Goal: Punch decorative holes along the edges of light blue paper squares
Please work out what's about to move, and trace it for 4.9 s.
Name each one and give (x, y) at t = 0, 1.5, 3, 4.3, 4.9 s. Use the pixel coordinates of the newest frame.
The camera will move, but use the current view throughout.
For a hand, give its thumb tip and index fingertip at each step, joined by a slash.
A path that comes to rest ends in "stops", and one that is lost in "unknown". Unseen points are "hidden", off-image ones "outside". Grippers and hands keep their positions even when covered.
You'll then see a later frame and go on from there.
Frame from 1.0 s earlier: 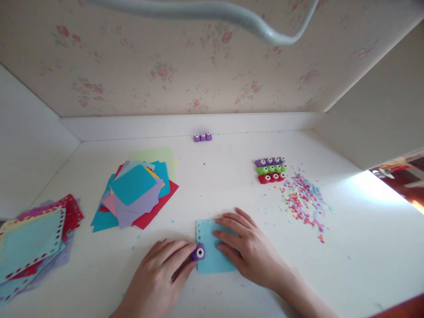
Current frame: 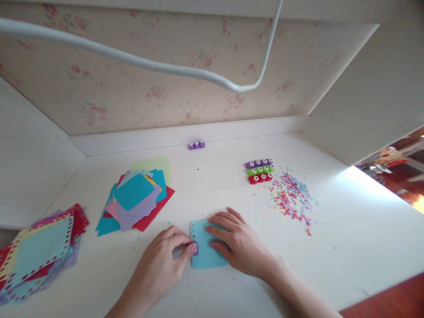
light blue paper square: (209, 245) (200, 238) stops
purple craft punch: (194, 249) (185, 249) (265, 158) stops
purple craft punch: (191, 146) (191, 146) (191, 146) (189, 149) (180, 243)
left hand: (193, 243)/(195, 249) (186, 257)/(185, 234) (191, 266)/(198, 249) (191, 267)/(198, 245) (179, 248)/(180, 227)
right hand: (213, 245)/(204, 233) (187, 259)/(181, 250) (266, 155)/(268, 156) (188, 150)/(186, 148) (188, 248)/(173, 238)

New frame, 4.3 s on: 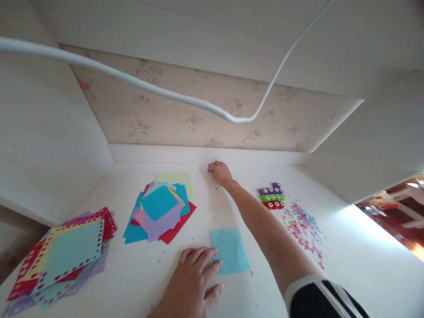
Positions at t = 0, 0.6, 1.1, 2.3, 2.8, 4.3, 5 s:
light blue paper square: (229, 250) (229, 250) (229, 250) (232, 246) (233, 246) (224, 243) (224, 245)
purple craft punch: (211, 169) (216, 260) (211, 261) (214, 255) stops
left hand: (217, 286)/(224, 264) (211, 264)/(211, 243) (210, 266)/(213, 249) (210, 260)/(208, 246) (211, 259)/(209, 248) (210, 269)/(211, 256) (212, 269)/(210, 252)
right hand: (211, 169)/(208, 167) (220, 264)/(207, 252) (238, 244)/(236, 225) (240, 241)/(235, 240) (241, 241)/(235, 239) (233, 261)/(226, 249) (233, 262)/(227, 251)

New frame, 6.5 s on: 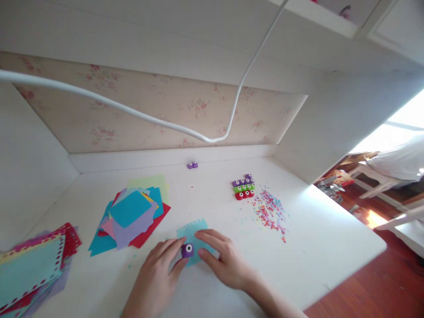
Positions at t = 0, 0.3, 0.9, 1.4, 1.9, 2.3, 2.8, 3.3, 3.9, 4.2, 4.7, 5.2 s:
light blue paper square: (193, 239) (193, 239) (193, 239) (193, 239) (193, 239) (193, 239) (193, 239) (204, 236) (207, 230) stops
purple craft punch: (187, 251) (195, 247) (246, 175) stops
purple craft punch: (195, 165) (195, 165) (195, 165) (195, 165) (194, 164) (190, 187) (180, 242) (181, 243) stops
left hand: (184, 254)/(186, 240) (191, 255)/(189, 240) (187, 253)/(188, 242) (184, 254)/(190, 251) (183, 256)/(193, 254) (187, 257)/(193, 245) (181, 251)/(181, 236) (183, 251)/(185, 236) stops
right hand: (202, 251)/(193, 237) (199, 247)/(194, 247) (245, 173)/(246, 173) (230, 170)/(230, 169) (190, 167)/(192, 163) (190, 187)/(190, 182) (178, 246)/(177, 236) (212, 236)/(209, 221) (211, 230)/(214, 212) stops

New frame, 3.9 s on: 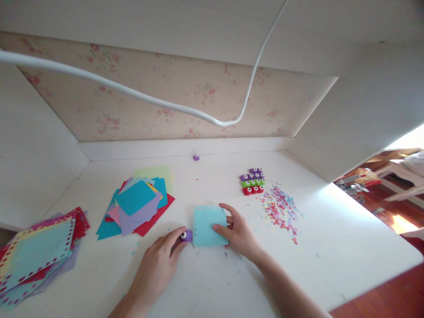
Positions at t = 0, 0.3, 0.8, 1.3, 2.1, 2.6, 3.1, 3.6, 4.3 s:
left hand: (184, 242)/(185, 229) (184, 242)/(186, 230) (184, 243)/(185, 230) (184, 242)/(187, 231) (187, 246)/(189, 235) (190, 252)/(189, 237) stops
right hand: (214, 225)/(219, 206) (213, 225)/(217, 207) (213, 222)/(218, 206) (212, 224)/(216, 207) (212, 228)/(214, 208) (214, 229)/(215, 209) (212, 242)/(207, 231) stops

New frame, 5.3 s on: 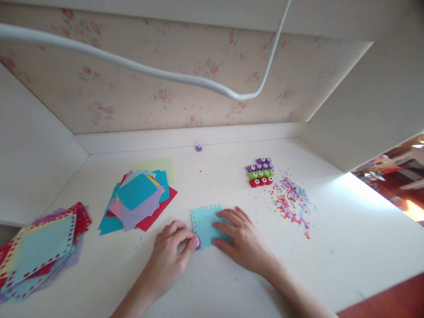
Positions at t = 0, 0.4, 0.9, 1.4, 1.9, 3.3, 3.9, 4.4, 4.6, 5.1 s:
purple craft punch: (197, 243) (178, 244) (187, 254) (247, 165) (253, 163) stops
purple craft punch: (199, 148) (199, 148) (199, 148) (199, 148) (199, 148) (175, 229) (182, 236) stops
left hand: (195, 238)/(197, 244) (182, 248)/(182, 233) (188, 259)/(188, 238) (188, 258)/(189, 240) (184, 256)/(190, 245) (175, 242)/(172, 223) (180, 243)/(182, 230) (177, 241)/(177, 229) stops
right hand: (214, 242)/(211, 228) (215, 242)/(212, 228) (193, 268)/(180, 260) (248, 163)/(248, 163) (254, 162)/(254, 161) (179, 238)/(164, 218) (216, 220)/(216, 217) (212, 218)/(214, 217) (210, 219)/(213, 219) (210, 221)/(213, 221)

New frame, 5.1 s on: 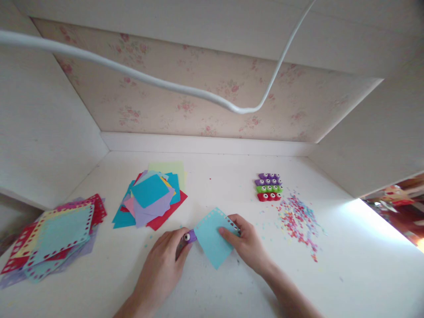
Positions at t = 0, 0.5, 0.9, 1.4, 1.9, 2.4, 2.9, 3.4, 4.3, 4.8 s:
light blue paper square: (217, 237) (217, 237) (214, 241) (214, 246) (214, 247) stops
purple craft punch: (190, 237) (190, 236) (193, 236) (195, 233) (197, 232) (199, 233) (196, 244) (175, 237) (254, 210) (259, 172)
left hand: (188, 243)/(188, 232) (188, 243)/(188, 232) (190, 245)/(193, 231) (192, 244)/(193, 230) (192, 243)/(194, 231) (197, 231)/(196, 231) (192, 231)/(192, 239) (174, 239)/(172, 229) (208, 263)/(215, 259) (202, 260)/(210, 255)
right hand: (221, 228)/(223, 228) (221, 229)/(223, 228) (218, 236)/(218, 225) (215, 252)/(210, 235) (215, 254)/(210, 238) (215, 255)/(209, 238) (216, 257)/(210, 241) (216, 258)/(211, 241) (255, 217)/(250, 212) (259, 169)/(259, 169)

